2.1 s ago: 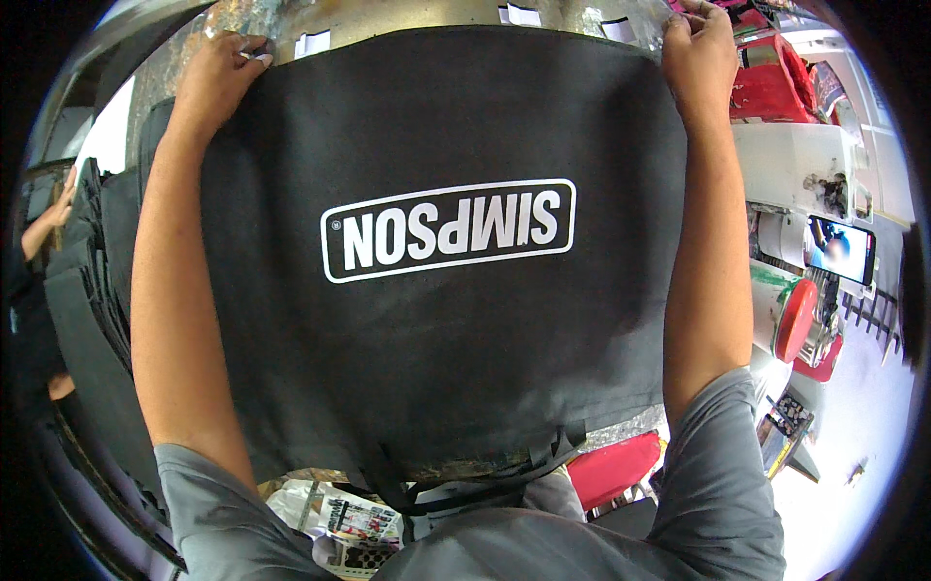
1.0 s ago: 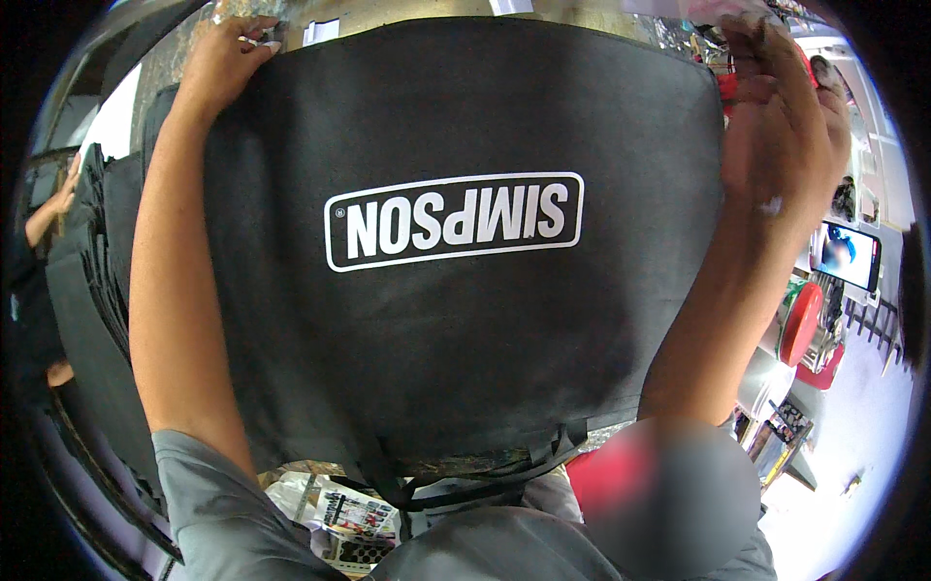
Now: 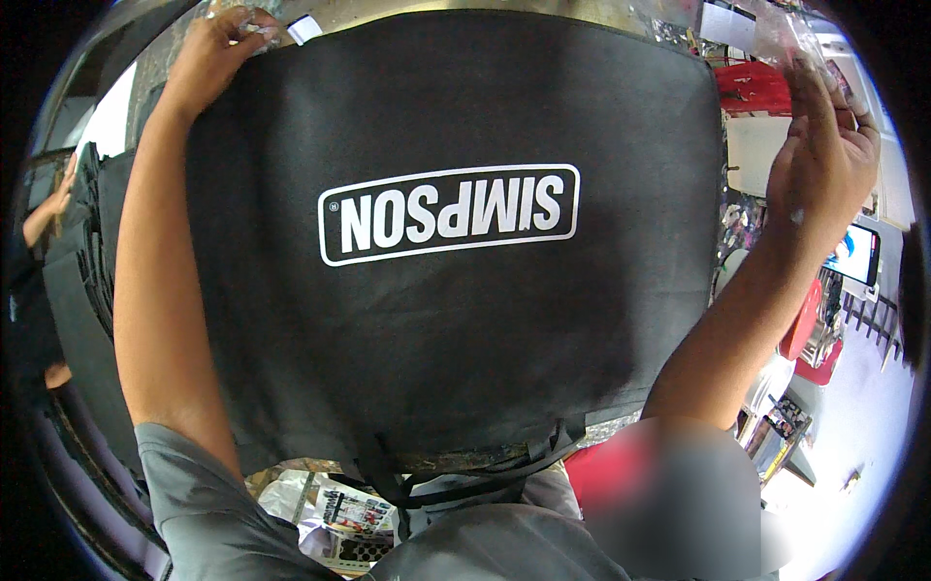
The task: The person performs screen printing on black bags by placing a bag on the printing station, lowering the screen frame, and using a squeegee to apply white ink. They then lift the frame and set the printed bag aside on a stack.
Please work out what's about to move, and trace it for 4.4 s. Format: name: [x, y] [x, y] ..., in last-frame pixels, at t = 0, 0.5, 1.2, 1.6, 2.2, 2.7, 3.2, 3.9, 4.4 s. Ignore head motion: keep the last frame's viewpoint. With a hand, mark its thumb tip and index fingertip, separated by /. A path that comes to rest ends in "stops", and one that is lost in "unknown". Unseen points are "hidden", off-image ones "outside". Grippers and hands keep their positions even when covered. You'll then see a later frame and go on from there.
clear plastic sheet with white tabs: [509, 4] [452, 1] outside [467, 2] [456, 0] [458, 1] [457, 0] [456, 1] [488, 0]
left hand: [249, 40]/[256, 27] [223, 36]/[233, 17] [247, 31]/[254, 7] [258, 26]/[259, 1] [245, 35]/[255, 9] [247, 33]/[258, 7] [247, 26]/outside [385, 11]/outside [513, 28]/outside
right hand: [804, 74]/[807, 67] [683, 12]/[712, 10] [652, 18]/[685, 15] [658, 20]/[685, 16] [649, 18]/[682, 13] [651, 19]/[682, 14] [671, 18]/[681, 5] [499, 15]/outside [582, 23]/outside

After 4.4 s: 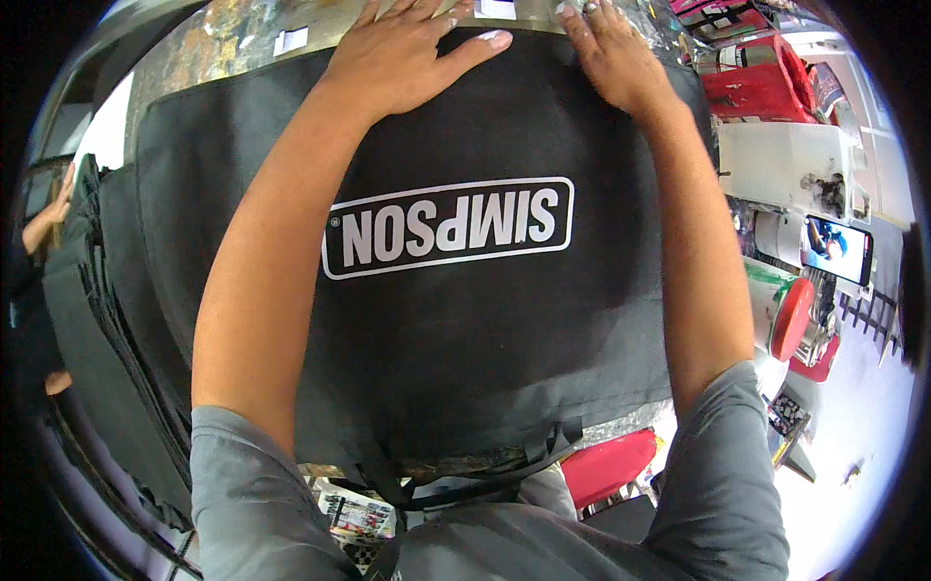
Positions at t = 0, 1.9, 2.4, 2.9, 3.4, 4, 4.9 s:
black tote bag: [448, 250] [445, 272] [427, 259] [187, 337] [66, 464] stops
black tote bag: hidden [156, 303] [156, 303] [156, 303] [466, 234] [457, 212] [165, 325]
screen printing frame: hidden outside outside outside hidden hidden [437, 149]
clear plastic sheet with white tabs: [480, 10] [434, 6] stops
left hand: [504, 40]/outside [267, 352]/[203, 340] [227, 308]/[213, 312] [70, 473]/[67, 456] [544, 340]/[497, 239] [571, 305]/[544, 197] [244, 425]/[339, 362]

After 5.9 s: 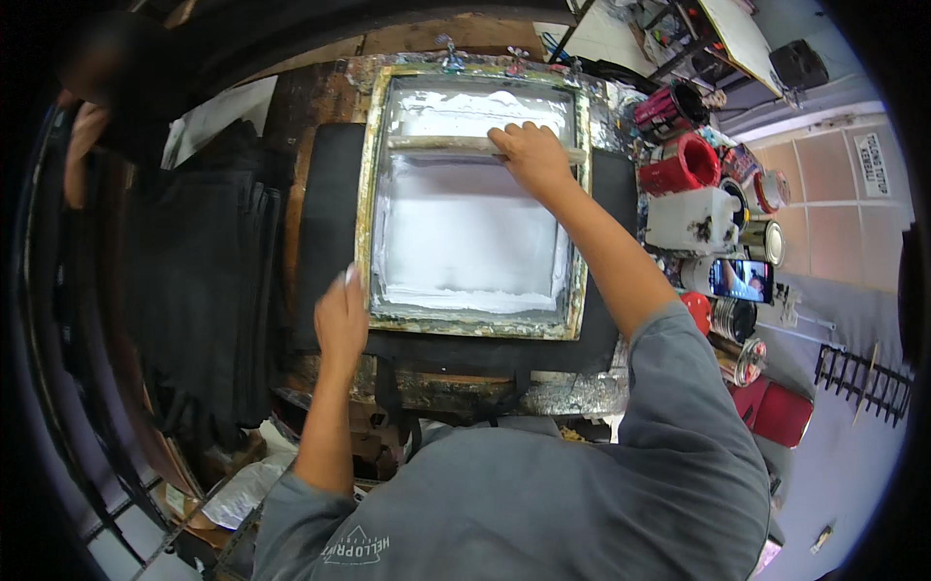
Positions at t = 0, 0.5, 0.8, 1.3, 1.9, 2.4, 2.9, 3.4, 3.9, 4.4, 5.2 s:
screen printing frame: [477, 203] [477, 203] [477, 203] [477, 203] [475, 204] [483, 153] [487, 77] [491, 80] [486, 86] [489, 79] [481, 79]
wooden squeegee: [480, 147] [484, 159] [472, 225] [467, 301] [452, 328] [432, 214] [446, 62] [463, 79] [443, 63] [431, 85] [421, 90]
left hand: [366, 272]/[368, 289] [447, 162]/[424, 149] [436, 225]/[415, 211] [438, 308]/[415, 270] [381, 329]/[350, 298] [322, 263]/[267, 229] [341, 333]/[300, 328] [340, 323]/[298, 325] [340, 332]/[297, 331] [340, 334]/[297, 332] [335, 341]/[293, 332]
right hand: [506, 155]/[499, 138] [529, 167]/[526, 156] [519, 224]/[516, 216] [515, 297]/[513, 279] [499, 332]/[494, 306] [497, 171]/[576, 152] [516, 10]/[603, 42] [513, 22]/[604, 49] [511, 13]/[602, 49] outside/[603, 63] outside/[598, 39]

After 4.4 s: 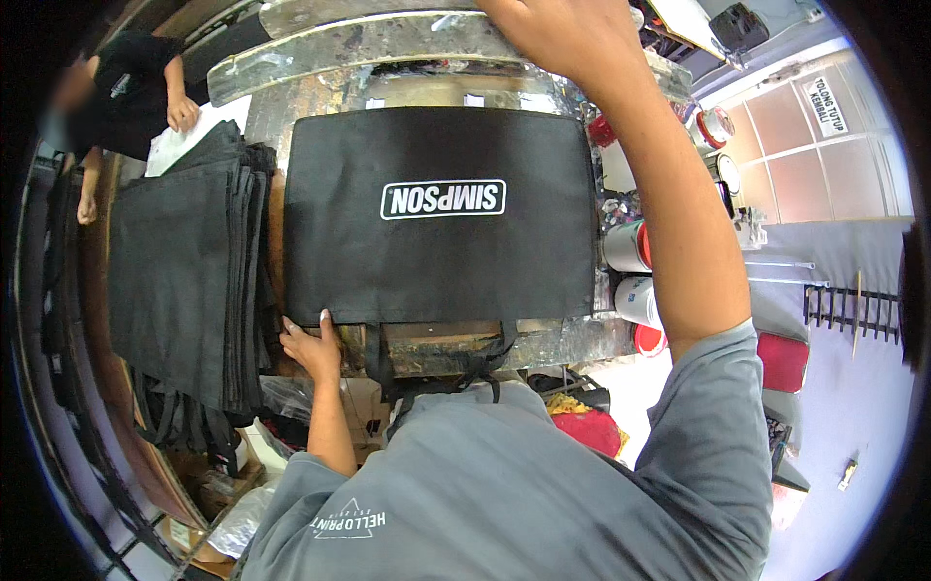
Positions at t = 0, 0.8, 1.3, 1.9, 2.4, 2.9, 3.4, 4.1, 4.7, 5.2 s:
screen printing frame: [444, 51] [437, 52] [442, 94] [444, 170] [443, 164] [440, 165] [443, 168] [456, 92] [451, 50] hidden
wooden squeegee: [407, 7] [401, 11] [419, 52] [438, 231] [433, 130] [431, 58] [433, 56] [446, 45] hidden hidden
left hand: [325, 314]/[283, 318] [321, 323]/[279, 319] [225, 191]/[314, 151] [315, 279]/[357, 271] [317, 282]/[357, 276] [311, 288]/[352, 278] [308, 280]/[351, 271] [229, 150]/[301, 159] [202, 79]/[272, 76] unknown
right hand: outside/[523, 8] outside [457, 53]/[517, 41] [486, 241]/[487, 210] [470, 151]/[473, 121] [465, 78]/[464, 48] [460, 60]/[467, 28] [632, 124]/[662, 112] [694, 132]/[697, 105] [551, 145]/[552, 140]

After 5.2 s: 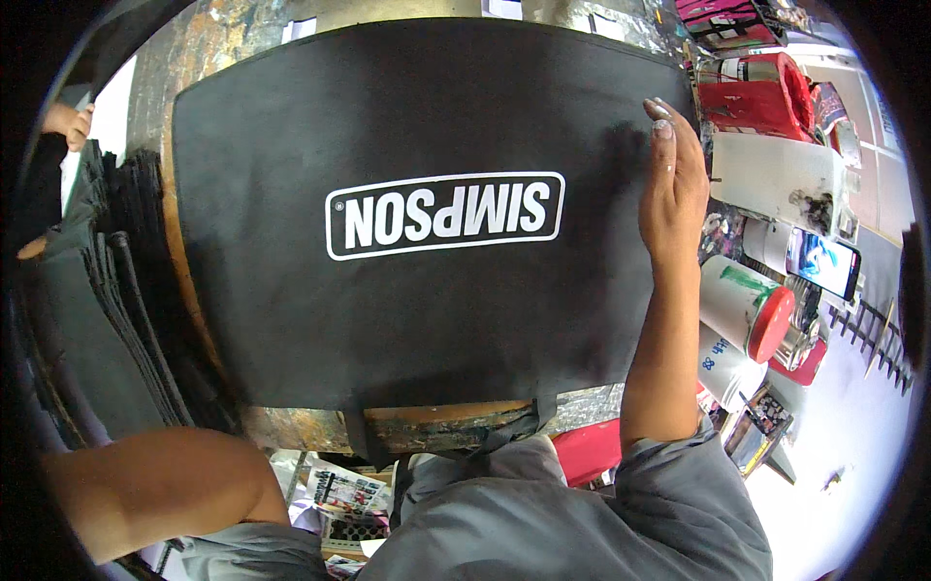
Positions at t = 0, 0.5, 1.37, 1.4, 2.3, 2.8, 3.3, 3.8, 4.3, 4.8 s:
right hand: [670, 128]/[659, 108] [647, 132]/[656, 107] [638, 142]/[651, 107] unknown

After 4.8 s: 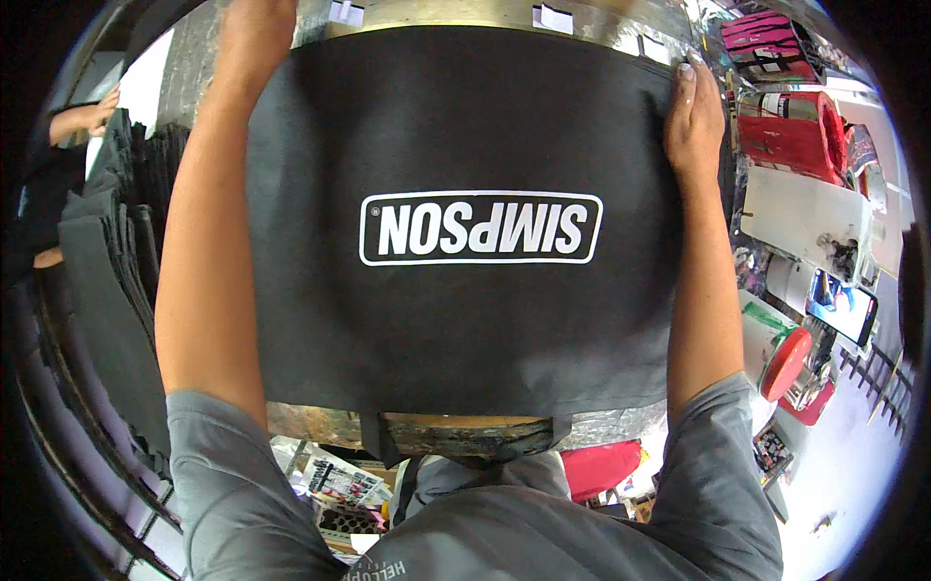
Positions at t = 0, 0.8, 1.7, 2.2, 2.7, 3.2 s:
clear plastic sheet with white tabs: [502, 13] [525, 14] [506, 16] [503, 14] stops

